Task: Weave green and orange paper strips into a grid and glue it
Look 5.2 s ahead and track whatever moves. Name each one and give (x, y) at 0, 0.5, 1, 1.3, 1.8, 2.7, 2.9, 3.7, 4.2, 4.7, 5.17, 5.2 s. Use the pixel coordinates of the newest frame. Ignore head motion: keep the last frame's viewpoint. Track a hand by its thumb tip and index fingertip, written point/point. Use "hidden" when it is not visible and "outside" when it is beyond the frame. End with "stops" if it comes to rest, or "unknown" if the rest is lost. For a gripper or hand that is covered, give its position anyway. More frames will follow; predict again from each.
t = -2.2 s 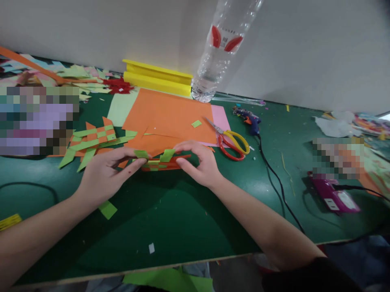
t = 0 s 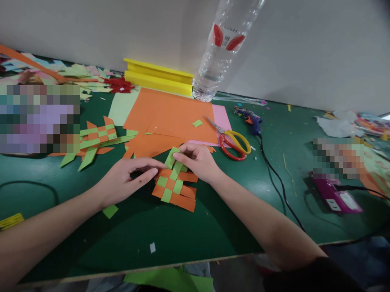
green and orange woven paper grid: (174, 179) (174, 177) (168, 176) (166, 180) (162, 182) (161, 184) (162, 185) (160, 185) (159, 186) (159, 170) (156, 155) (156, 155)
left hand: (159, 170)/(165, 170) (159, 171)/(161, 154) (159, 170)/(157, 162) (158, 169)/(157, 164) (157, 167)/(155, 163) (156, 171)/(157, 165) (156, 173)/(157, 167) (157, 169)/(157, 167) (158, 169)/(157, 168) (150, 157)/(149, 155) (139, 146)/(137, 143) (139, 146)/(137, 143)
right hand: (172, 155)/(177, 160) (175, 151)/(177, 155) (177, 151)/(176, 149) (170, 160)/(172, 160) (170, 162)/(172, 161) (170, 165)/(173, 166) (170, 165)/(173, 166) (172, 169)/(163, 159) (171, 173)/(166, 168) (180, 149)/(169, 152) (171, 166)/(173, 174) (171, 167)/(173, 175)

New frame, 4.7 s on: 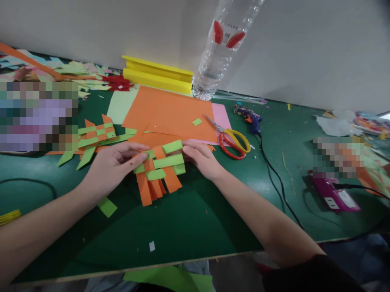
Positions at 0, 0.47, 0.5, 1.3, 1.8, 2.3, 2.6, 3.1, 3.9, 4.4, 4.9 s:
green and orange woven paper grid: (158, 169) (155, 153) (155, 153) (156, 150) (154, 147) (155, 150) (156, 155) (152, 164) (148, 164) (147, 165) (142, 162)
left hand: (149, 156)/(148, 153) (138, 145)/(136, 142) (138, 144)/(136, 142) (138, 144)/(131, 145) (136, 145)/(127, 144) (145, 154)/(143, 142) (144, 156)/(147, 155) (152, 165)/(151, 160) (146, 159)/(144, 162) (145, 158)/(146, 160) (142, 154)/(141, 155)
right hand: (180, 148)/(169, 150) (171, 165)/(172, 172) (171, 165)/(172, 174) (167, 167)/(173, 169) (167, 164)/(177, 170) (175, 154)/(180, 159) (171, 160)/(171, 155) (168, 167)/(163, 168) (168, 167)/(163, 167) (169, 163)/(167, 163) (171, 161)/(170, 157)

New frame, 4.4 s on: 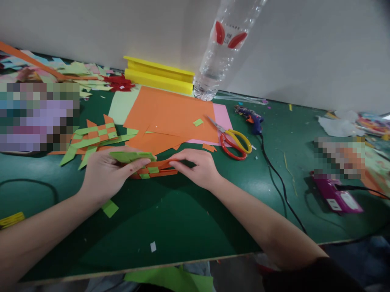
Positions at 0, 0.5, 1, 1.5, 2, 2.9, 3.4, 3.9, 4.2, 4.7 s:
green and orange woven paper grid: (148, 165) (144, 162) (142, 164) (139, 159) (139, 159) (140, 160) (156, 153) (159, 156) (157, 151) (158, 151)
left hand: (147, 159)/(147, 160) (144, 155)/(143, 155) (142, 154)/(145, 153) (134, 146)/(136, 146) (134, 146)/(136, 146) (136, 149)/(138, 149) (142, 155)/(144, 154) (148, 160)/(148, 160) (145, 155)/(144, 154) (147, 156)/(146, 149)
right hand: (170, 164)/(168, 164) (172, 161)/(172, 158) (170, 167)/(172, 170) (167, 172)/(170, 168) (170, 164)/(172, 169) (166, 179)/(165, 163) (180, 154)/(179, 151) (182, 153)/(185, 151) (177, 156)/(179, 153) (177, 154)/(180, 149)

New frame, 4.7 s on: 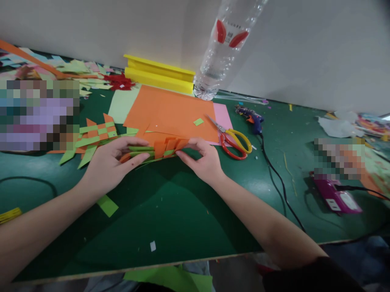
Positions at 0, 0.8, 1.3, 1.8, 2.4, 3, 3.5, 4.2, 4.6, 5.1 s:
green and orange woven paper grid: (158, 150) (158, 151) (159, 148) (159, 149) (159, 149) (159, 150) (158, 149) (165, 149) (164, 143) (164, 146)
right hand: (178, 153)/(180, 148) (177, 153)/(178, 150) (176, 155)/(176, 148) (177, 154)/(175, 147) (177, 154)/(175, 148) (177, 153)/(178, 148) (175, 155)/(176, 148) (172, 157)/(174, 154) (176, 150)/(176, 146) (169, 165)/(169, 154)

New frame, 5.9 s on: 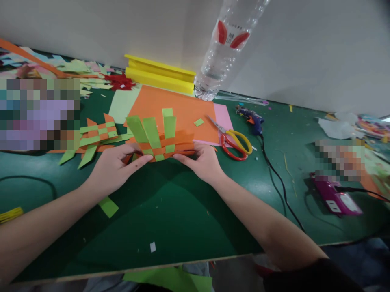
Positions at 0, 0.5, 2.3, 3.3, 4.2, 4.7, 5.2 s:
green and orange woven paper grid: (159, 142) (158, 147) (161, 154) (161, 154) (160, 154) stops
right hand: (172, 157)/(172, 152) (171, 161)/(170, 157) (174, 160)/(174, 159) (173, 160)/(173, 162) (175, 155)/(172, 157) (175, 156)/(173, 158) (171, 162)/(170, 164)

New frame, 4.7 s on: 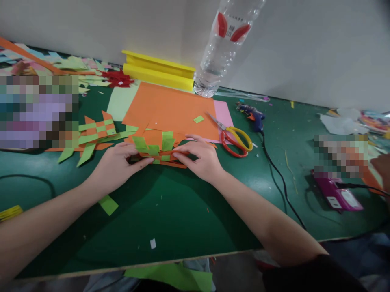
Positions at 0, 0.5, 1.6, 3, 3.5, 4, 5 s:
green and orange woven paper grid: (159, 152) (158, 154) (156, 165) (153, 167) (155, 171) (158, 182) (166, 176)
right hand: (175, 154)/(172, 156) (171, 159)/(169, 161) (167, 166)/(165, 168) (167, 169)/(170, 174) (169, 170)/(173, 175) (163, 177)/(176, 176) (165, 170)/(171, 170)

